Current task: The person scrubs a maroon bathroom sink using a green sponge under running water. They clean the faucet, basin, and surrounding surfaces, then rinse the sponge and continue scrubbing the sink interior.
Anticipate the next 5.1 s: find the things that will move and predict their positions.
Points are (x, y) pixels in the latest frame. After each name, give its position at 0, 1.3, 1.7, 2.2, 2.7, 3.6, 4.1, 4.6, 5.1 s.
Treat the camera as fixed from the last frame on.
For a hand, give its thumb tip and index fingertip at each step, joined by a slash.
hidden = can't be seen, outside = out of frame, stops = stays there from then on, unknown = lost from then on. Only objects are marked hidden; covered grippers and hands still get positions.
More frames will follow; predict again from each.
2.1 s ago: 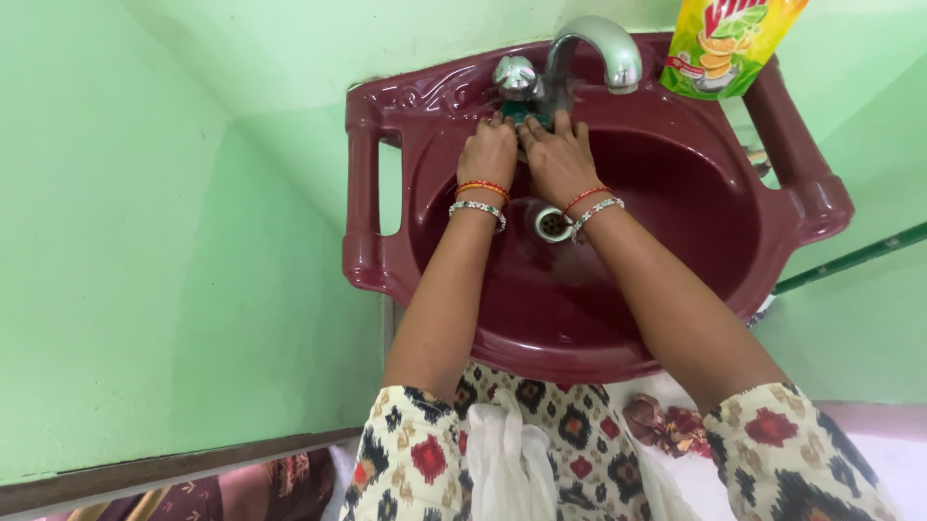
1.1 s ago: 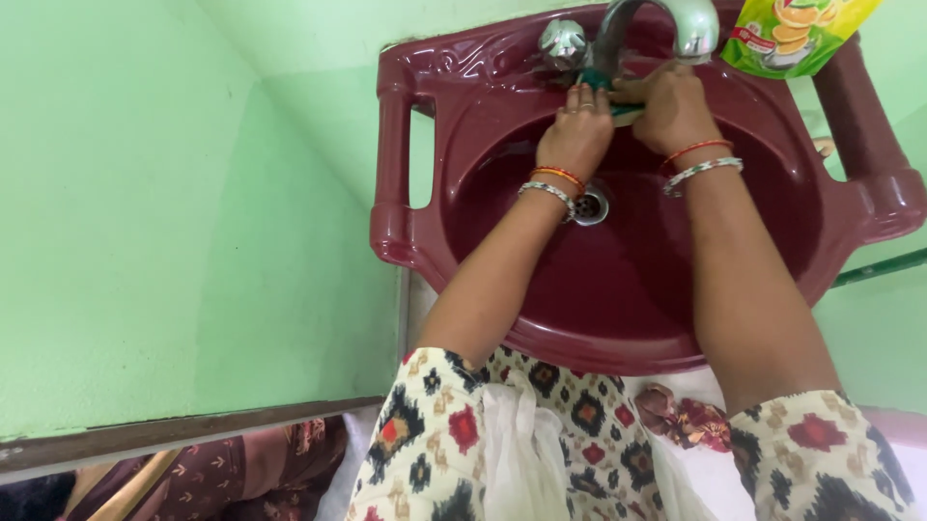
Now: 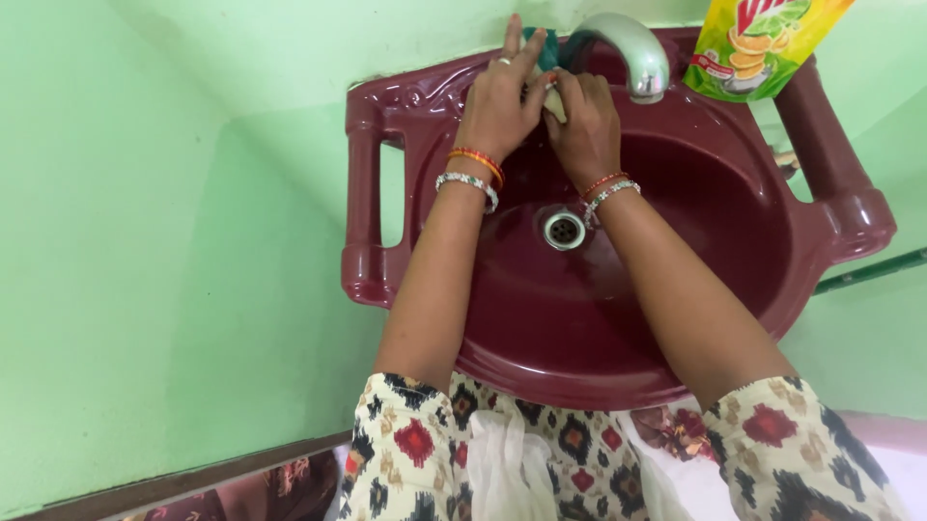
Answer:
green and yellow sponge: (545, 69) (551, 89) (549, 56) (549, 78) (553, 55) (559, 65) (556, 73) (559, 80) (578, 66)
left hand: (548, 77)/(543, 26) (532, 84)/(553, 51) (532, 44)/(540, 14) (542, 64)/(542, 36) (548, 46)/(540, 5) (545, 53)/(546, 20) (539, 64)/(541, 32) (545, 80)/(545, 55) (565, 63)/(565, 31)
right hand: (546, 106)/(553, 73) (553, 116)/(560, 101) (549, 90)/(559, 53) (545, 110)/(551, 91) (567, 98)/(566, 67) (561, 96)/(564, 74) (558, 109)/(563, 84) (556, 116)/(561, 100) (592, 95)/(594, 81)

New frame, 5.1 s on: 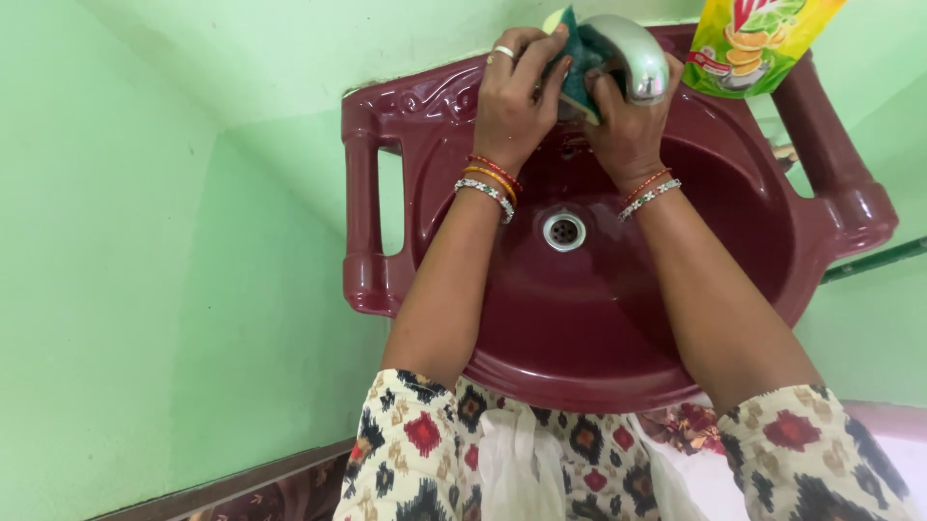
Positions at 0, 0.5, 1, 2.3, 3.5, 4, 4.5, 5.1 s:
green and yellow sponge: (575, 67) (570, 89) (580, 82) (582, 54) hidden hidden hidden (580, 78)
left hand: (562, 64)/(561, 33) (542, 85)/(544, 51) (556, 97)/(547, 77) (547, 63)/(551, 47) unknown
right hand: (589, 94)/(591, 81) (586, 123)/(580, 102) (580, 94)/(597, 56) (590, 69)/(592, 55) unknown

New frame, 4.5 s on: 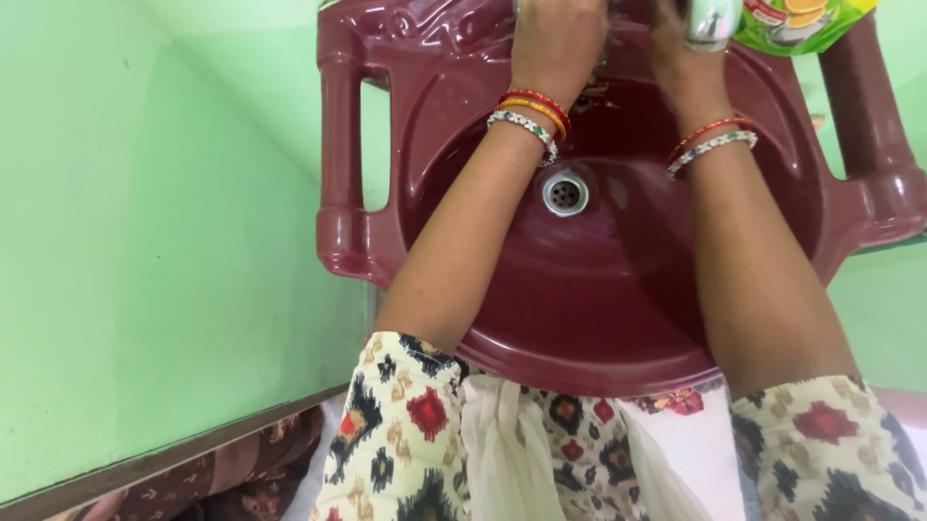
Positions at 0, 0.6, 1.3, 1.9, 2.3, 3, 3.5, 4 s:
green and yellow sponge: hidden (599, 14) (582, 11) (593, 33) (589, 47) (592, 59) (600, 96) (601, 90)
left hand: outside/(586, 9) (568, 35)/(568, 36) (575, 41)/(548, 25) (592, 62)/(574, 65) (594, 64)/(581, 76) (594, 76)/(578, 79) (581, 95)/(563, 78) (582, 53)/(557, 69)
right hand: (664, 10)/outside (608, 34)/(609, 8) (596, 35)/(607, 7) (608, 45)/(610, 6) (609, 43)/(611, 9) (609, 58)/(607, 27) (597, 73)/(606, 33) (604, 41)/(631, 22)

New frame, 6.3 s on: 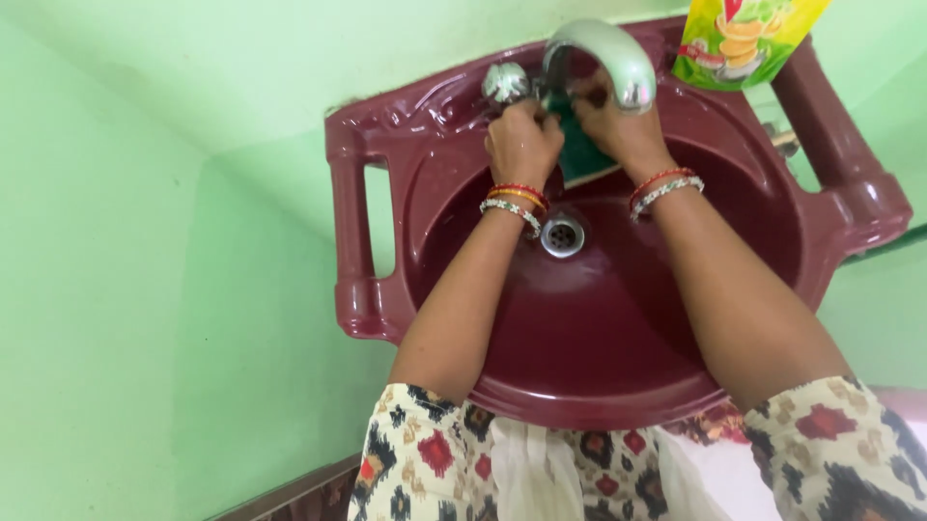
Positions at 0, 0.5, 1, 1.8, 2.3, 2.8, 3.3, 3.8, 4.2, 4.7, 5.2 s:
green and yellow sponge: (579, 142) (581, 145) (582, 148) (519, 115) (518, 122) (500, 103) (493, 78) (486, 61) (488, 77) (482, 87) (484, 96)

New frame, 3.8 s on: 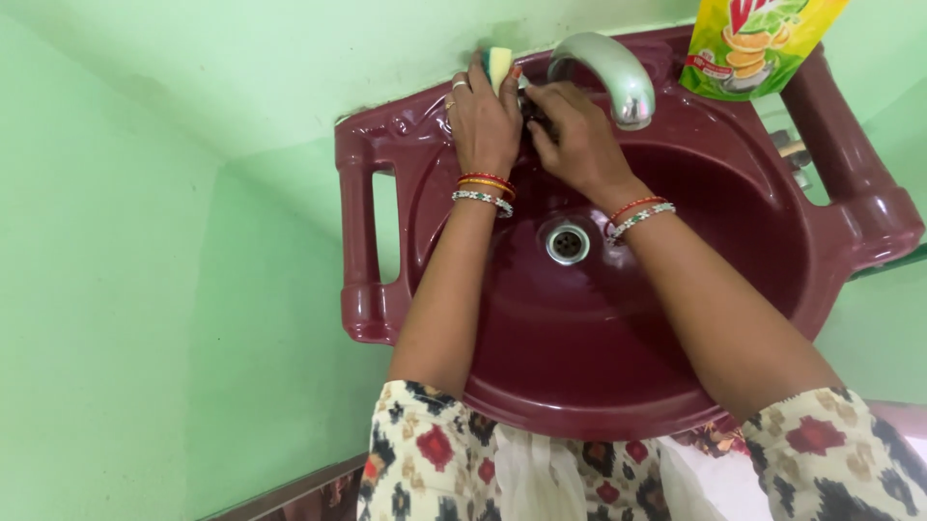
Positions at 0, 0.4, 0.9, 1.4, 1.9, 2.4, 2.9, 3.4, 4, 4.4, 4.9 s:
green and yellow sponge: (497, 68) (499, 84) (492, 94) (494, 103) (493, 96) (502, 91) (507, 94) (517, 99) (512, 116) (509, 105) (525, 136)
left hand: (511, 76)/(482, 60) (501, 114)/(482, 62) (503, 85)/(496, 121) (493, 96)/(490, 123) (513, 97)/(478, 107) (520, 99)/(485, 73) (525, 97)/(488, 66) (530, 108)/(502, 69) (518, 130)/(476, 81) (527, 113)/(476, 88) (543, 142)/(497, 116)
right hand: (536, 127)/(534, 93) (520, 119)/(505, 62) (516, 117)/(507, 73) (525, 119)/(512, 78) (535, 122)/(510, 59) (535, 105)/(531, 75) (545, 121)/(531, 88) (541, 118)/(541, 97) (531, 130)/(543, 119) (524, 116)/(539, 91) (529, 131)/(550, 132)

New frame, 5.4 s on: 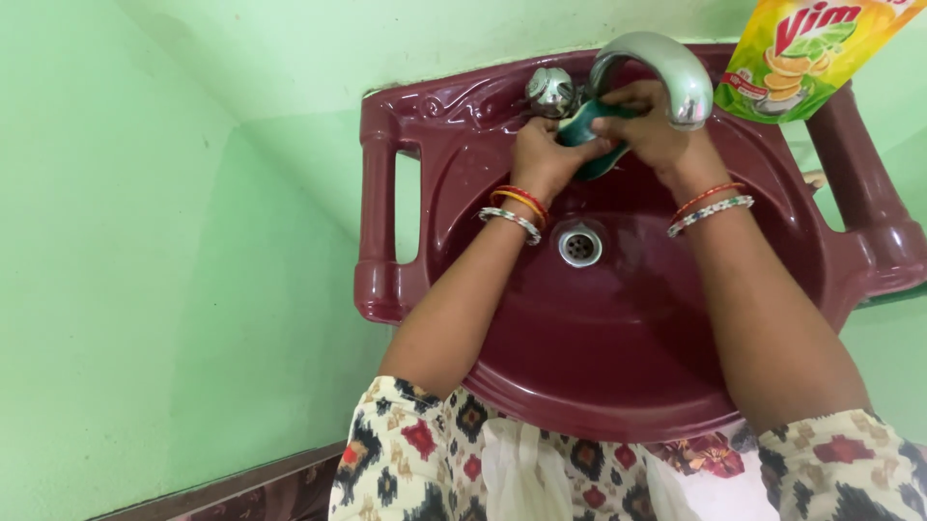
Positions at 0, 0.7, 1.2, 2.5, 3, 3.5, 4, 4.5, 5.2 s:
green and yellow sponge: (594, 133) (641, 138) (636, 140) (623, 73) (604, 76) (656, 28) (660, 34) (622, 41) (606, 62)
left hand: (602, 141)/(568, 131) (633, 174)/(619, 152) (597, 168)/(572, 133) (595, 120)/(583, 61) (600, 120)/(584, 72) (613, 82)/(630, 59) (625, 96)/(637, 72) (600, 88)/(596, 55) (592, 99)/(586, 82)
right hand: (598, 121)/(610, 97) (622, 153)/(628, 108) (627, 154)/(643, 101) (640, 77)/(637, 37) (606, 104)/(616, 51) (691, 44)/(700, 7) (704, 38)/(697, 13) outside (635, 34)/(624, 26)

